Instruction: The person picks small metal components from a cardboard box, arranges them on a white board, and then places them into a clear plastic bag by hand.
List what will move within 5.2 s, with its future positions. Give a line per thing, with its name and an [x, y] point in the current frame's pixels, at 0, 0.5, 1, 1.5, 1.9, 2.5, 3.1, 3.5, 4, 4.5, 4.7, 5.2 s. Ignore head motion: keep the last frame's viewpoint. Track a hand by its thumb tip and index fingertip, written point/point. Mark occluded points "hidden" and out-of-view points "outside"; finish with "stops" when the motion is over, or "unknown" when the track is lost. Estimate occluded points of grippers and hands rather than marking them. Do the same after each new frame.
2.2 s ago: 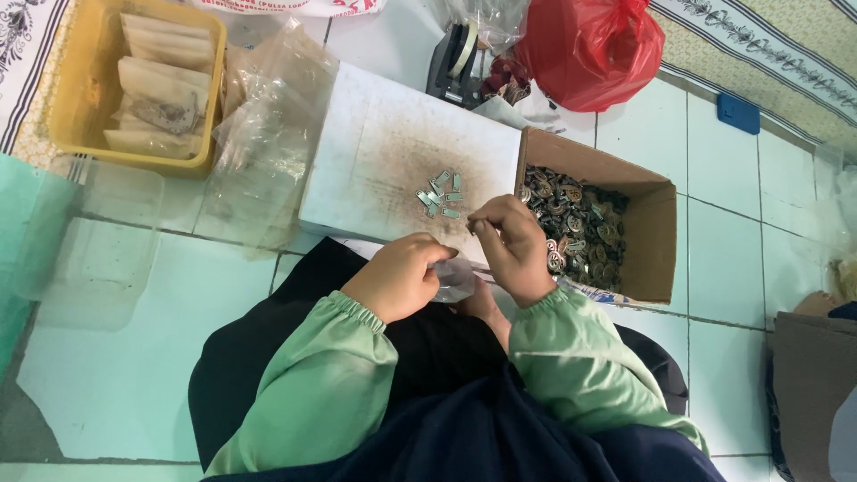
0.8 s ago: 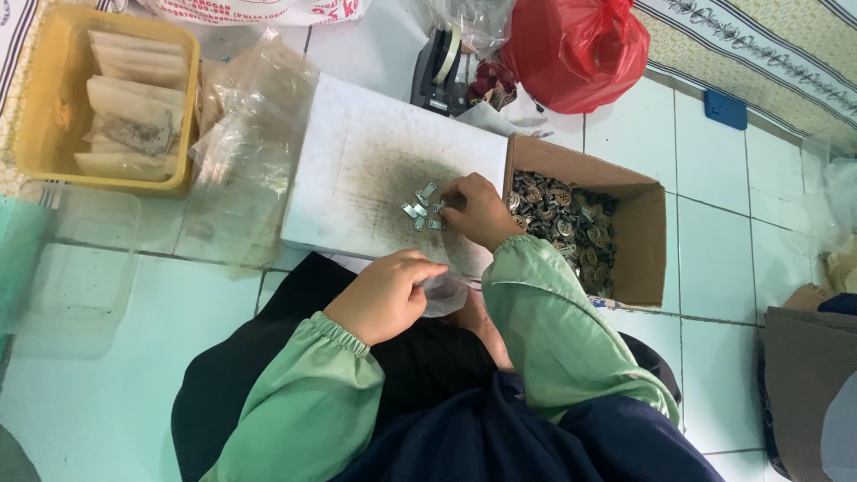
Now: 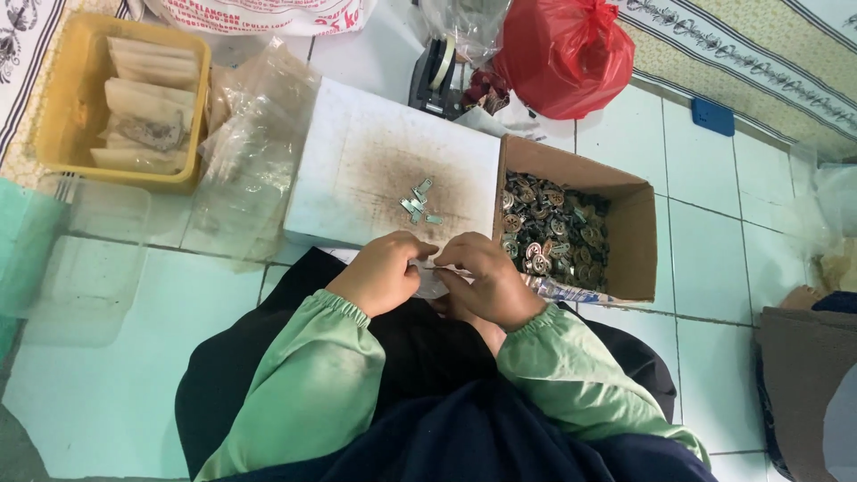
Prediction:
small clear plastic bag: [430, 281] [447, 296] [441, 285] [436, 281] [437, 278] [449, 295] [442, 287] [442, 288] [440, 286] [427, 280] stops
left hand: [415, 267]/[432, 255] [421, 293]/[444, 279] [416, 283]/[437, 268] [412, 278]/[433, 264] [415, 271]/[435, 257] [430, 287]/[451, 273] [423, 282]/[443, 268] [423, 282]/[444, 265] [421, 282]/[442, 266] [416, 271]/[432, 257] [412, 273]/[431, 257] [411, 279]/[429, 263]
right hand: [439, 269]/[435, 261] [437, 229]/[437, 216] [428, 216]/[427, 210] [421, 213]/[423, 204] [454, 248]/[453, 237] [441, 206]/[441, 197] [432, 191]/[430, 185] [433, 185]/[428, 178] [426, 193]/[426, 187] [441, 264]/[430, 256] [446, 224]/[438, 216] [416, 219]/[412, 207]

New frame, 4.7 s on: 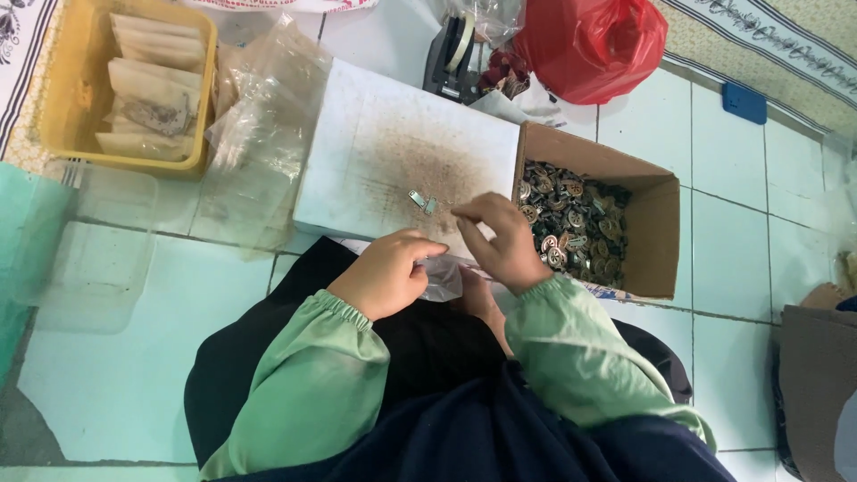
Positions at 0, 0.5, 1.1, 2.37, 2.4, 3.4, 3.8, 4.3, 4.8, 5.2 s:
small clear plastic bag: [442, 278] [442, 281] [435, 280] [671, 409] [670, 407] [612, 329] [619, 342] [644, 374] [588, 334] [545, 209]
left hand: [422, 269]/[442, 252] [422, 275]/[441, 259] [417, 273]/[438, 257] [649, 423]/[658, 393] [641, 418]/[654, 391] [555, 348]/[545, 313] [577, 370]/[587, 354] [611, 376]/[600, 389] [549, 356]/[545, 376] [512, 193]/[528, 185]
right hand: [459, 218]/[451, 210] [427, 211]/[423, 199] [425, 208]/[424, 198] [680, 418]/[698, 421] [686, 420]/[702, 424] [718, 359]/[742, 357] [697, 330]/[715, 312] [683, 368]/[692, 369] [601, 376]/[605, 364] [568, 205]/[573, 197]

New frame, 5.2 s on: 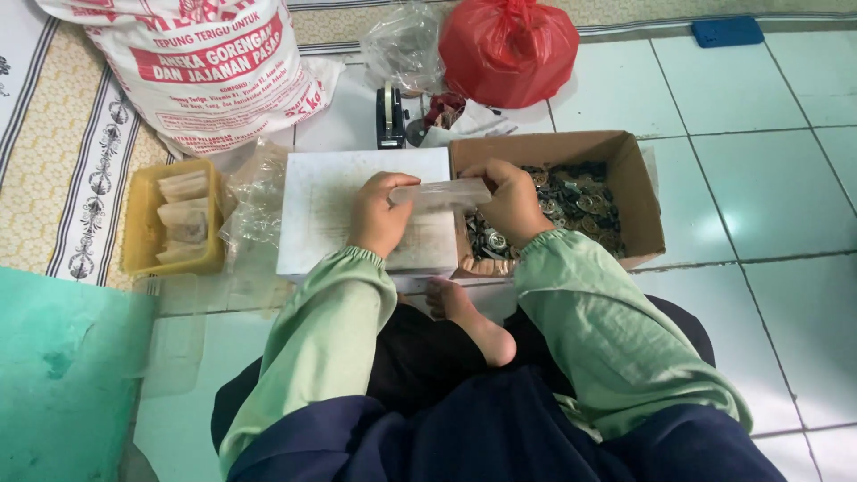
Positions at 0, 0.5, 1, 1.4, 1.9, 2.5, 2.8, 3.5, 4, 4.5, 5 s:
small clear plastic bag: [442, 195] [424, 231] [422, 224] [422, 221] [423, 223] [420, 222] [424, 229] [427, 230] [427, 230] [426, 229] [429, 238]
left hand: [406, 192]/[417, 181] [401, 252]/[404, 238] [412, 270]/[410, 269] [408, 259]/[402, 244] [424, 270]/[423, 254] [420, 263]/[418, 258] [414, 273]/[415, 265] [406, 257]/[404, 253] [415, 261]/[414, 251] [418, 263]/[416, 259] [415, 259]/[415, 250]
right hand: [463, 186]/[462, 178] [452, 245]/[443, 234] [461, 265]/[445, 255] [446, 255]/[460, 229] [442, 257]/[457, 236] [442, 269]/[444, 253] [445, 271]/[449, 265] [451, 257]/[449, 245] [450, 251]/[455, 242] [439, 264]/[442, 250] [446, 257]/[445, 244]

